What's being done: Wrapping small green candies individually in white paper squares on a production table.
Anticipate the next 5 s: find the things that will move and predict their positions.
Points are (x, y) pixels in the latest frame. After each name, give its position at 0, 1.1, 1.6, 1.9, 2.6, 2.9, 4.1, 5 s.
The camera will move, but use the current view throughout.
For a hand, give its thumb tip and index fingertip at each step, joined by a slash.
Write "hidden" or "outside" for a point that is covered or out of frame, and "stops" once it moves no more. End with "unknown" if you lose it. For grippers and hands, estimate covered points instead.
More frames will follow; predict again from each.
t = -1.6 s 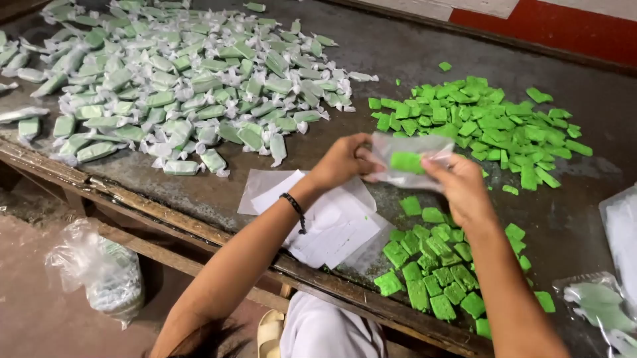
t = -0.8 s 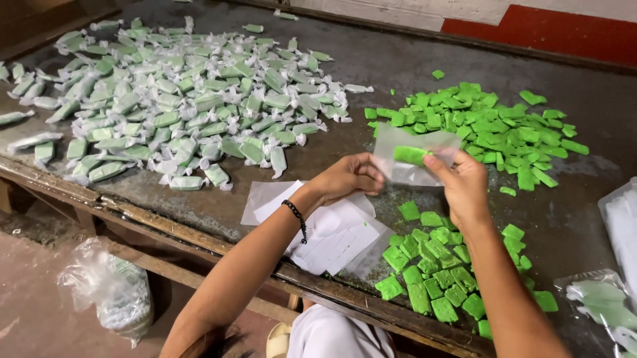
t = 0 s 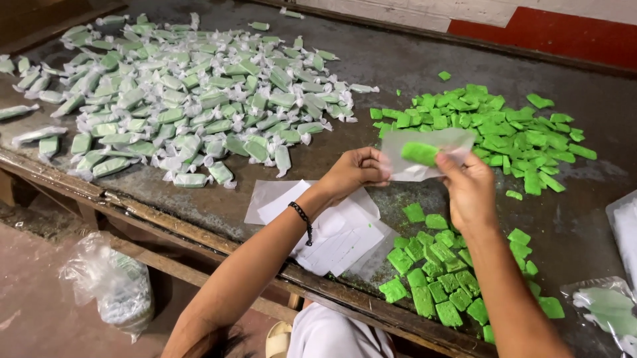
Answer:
green candy piece: (420, 153) (401, 169) (408, 170) (408, 171) (416, 174) (424, 166) (419, 170) hidden
translucent white paper wrapper: (424, 154) (406, 170) (417, 169) (417, 168) (420, 167) (430, 158) (419, 170) hidden
left hand: (389, 174)/(388, 162) (400, 168)/(397, 140) (394, 180)/(419, 150) (412, 178)/(402, 172) (409, 181)/(405, 145) (411, 178)/(404, 150) (410, 185)/(412, 168) (365, 127)/(354, 120)
right hand: (434, 154)/(440, 147) (408, 173)/(411, 165) (419, 168)/(422, 161) (423, 168)/(419, 167) (429, 170)/(449, 133) (436, 165)/(449, 136) (442, 160)/(437, 157) (487, 142)/(481, 145)

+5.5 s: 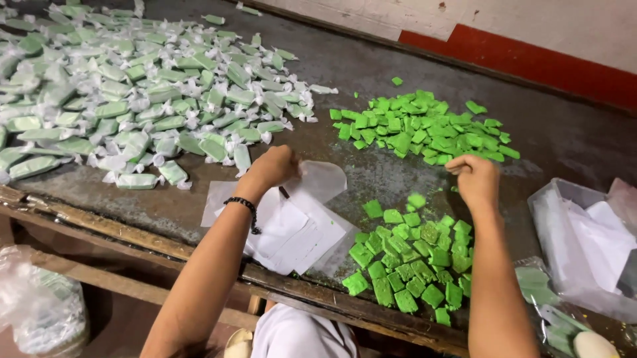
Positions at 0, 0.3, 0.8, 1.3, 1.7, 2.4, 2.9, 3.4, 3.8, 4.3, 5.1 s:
green candy piece: hidden (470, 177) (451, 191) (388, 174) (361, 177) (369, 175) (372, 174) (374, 169) (367, 179) (373, 179) (383, 190)
translucent white paper wrapper: (318, 183) (320, 187) (338, 188) (341, 186) (354, 181) (364, 182) (368, 176) (372, 169) (369, 170) (370, 179) (382, 191)
left hand: (298, 174)/(296, 169) (320, 170)/(314, 171) (328, 175)/(330, 173) (337, 171)/(337, 168) (355, 177)/(351, 151) (365, 182)/(368, 146) (362, 172)/(362, 142) (349, 155)/(340, 116) (372, 176)/(361, 172) (378, 196)/(377, 171) (374, 204)/(363, 202)
right hand: (465, 170)/(444, 167) (490, 188)/(479, 167) (446, 200)/(461, 187) (396, 170)/(401, 164) (373, 174)/(378, 168) (379, 173)/(381, 183) (376, 177)/(380, 169) (390, 170)/(389, 166) (382, 176)/(376, 173) (389, 175)/(387, 169) (393, 178)/(406, 176)

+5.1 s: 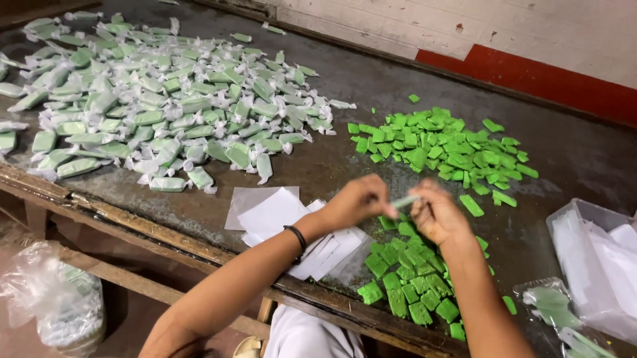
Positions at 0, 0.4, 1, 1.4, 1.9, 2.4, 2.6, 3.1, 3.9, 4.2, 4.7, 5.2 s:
green candy piece: hidden hidden (447, 186) (430, 176) (376, 187) (388, 176) (390, 180) (393, 187) (396, 181) (391, 184) (400, 184) (404, 176)
translucent white paper wrapper: hidden (273, 208) (256, 223) (278, 205) (365, 193) (386, 174) (390, 178) (392, 187) (400, 178) (397, 176) (400, 184) (404, 176)
left hand: (394, 214)/(383, 212) (295, 151)/(283, 131) (262, 206)/(249, 197) (251, 194)/(258, 197) (373, 161)/(367, 165) (387, 174)/(377, 161) (386, 179)/(380, 160) (390, 192)/(390, 162) (391, 185)/(385, 180) (390, 179)/(385, 172) (392, 192)/(392, 185) (389, 170)/(383, 187)
right hand: (412, 191)/(425, 188) (433, 179)/(435, 174) (453, 196)/(458, 186) (440, 181)/(443, 176) (391, 189)/(396, 185) (403, 175)/(416, 160) (427, 161)/(419, 159) (398, 185)/(402, 186) (403, 189)/(402, 187) (398, 189)/(423, 155) (399, 195)/(408, 184) (427, 170)/(433, 176)

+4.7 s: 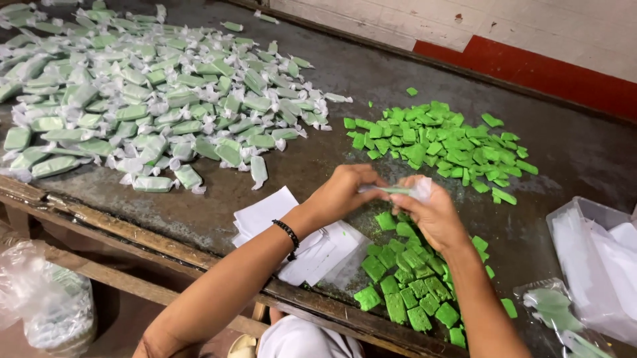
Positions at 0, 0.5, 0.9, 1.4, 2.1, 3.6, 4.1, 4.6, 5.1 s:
green candy piece: hidden (509, 196) (509, 196) (482, 198) (389, 192) (393, 187) (384, 197) (390, 190) (396, 193)
translucent white paper wrapper: hidden hidden hidden (277, 217) (354, 188) (393, 184) (386, 187) (387, 188) (393, 192)
left hand: (388, 199)/(388, 191) (385, 175)/(378, 193) (344, 140)/(355, 141) (285, 194)/(285, 196) (361, 166)/(356, 170) (357, 181)/(367, 138) (385, 193)/(378, 171) (379, 200)/(376, 192) (379, 191)/(374, 203)
right hand: (395, 200)/(405, 189) (426, 175)/(432, 181) (420, 171)/(417, 175) (490, 209)/(483, 193) (402, 196)/(402, 183) (402, 192)/(403, 188) (387, 198)/(407, 163) (401, 198)/(403, 191) (413, 185)/(416, 187)

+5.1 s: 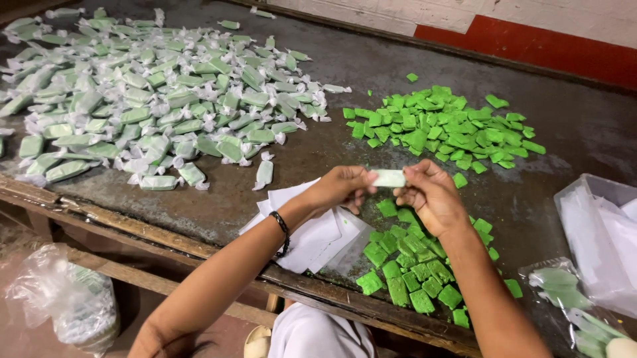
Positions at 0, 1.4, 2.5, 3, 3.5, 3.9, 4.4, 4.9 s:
green candy piece: hidden (411, 159) (371, 169) (369, 166) (373, 172) (375, 175) (387, 168) (370, 177)
translucent white paper wrapper: hidden (360, 168) (362, 163) (372, 165) (373, 178) (375, 180) (388, 169) (371, 168)
left hand: (374, 178)/(370, 190) (349, 154)/(352, 157) (358, 161)/(357, 158) (360, 160)/(360, 152) (367, 166)/(367, 153) (370, 173)/(371, 162) (333, 161)/(331, 111) (372, 176)/(362, 171)
right hand: (408, 170)/(412, 172) (427, 162)/(428, 153) (386, 168)/(401, 153) (380, 179)/(377, 176) (377, 178)/(376, 163) (379, 182)/(384, 164) (399, 175)/(407, 154) (382, 186)/(397, 143)

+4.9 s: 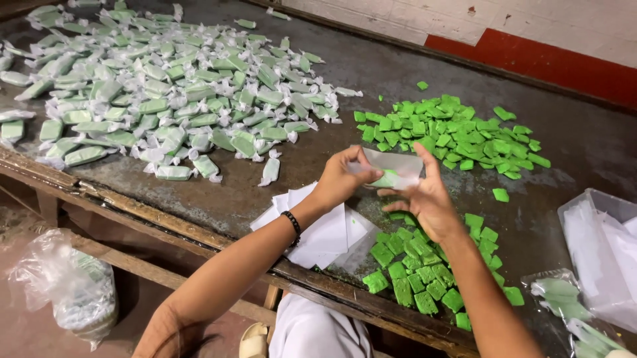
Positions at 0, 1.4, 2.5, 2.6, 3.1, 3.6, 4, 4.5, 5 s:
green candy piece: (386, 178) (406, 202) hidden hidden hidden hidden hidden hidden hidden
translucent white paper wrapper: (388, 170) (406, 202) hidden hidden hidden hidden hidden hidden hidden
green candy piece: hidden hidden hidden hidden hidden hidden (369, 183) (382, 182) (382, 187)
translucent white paper wrapper: hidden hidden (336, 198) (336, 200) (370, 166) (372, 169) (364, 183) (383, 184) (389, 186)
left hand: (388, 178)/(379, 172) (398, 222)/(385, 215) (328, 176)/(330, 177) (328, 176)/(330, 177) (360, 147)/(355, 154) (371, 161)/(371, 155) (357, 183)/(358, 175) (372, 179)/(371, 170) (380, 191)/(372, 187)
right hand: (399, 188)/(414, 147) (415, 189)/(424, 184) (457, 170)/(460, 167) (464, 169)/(466, 166) unknown

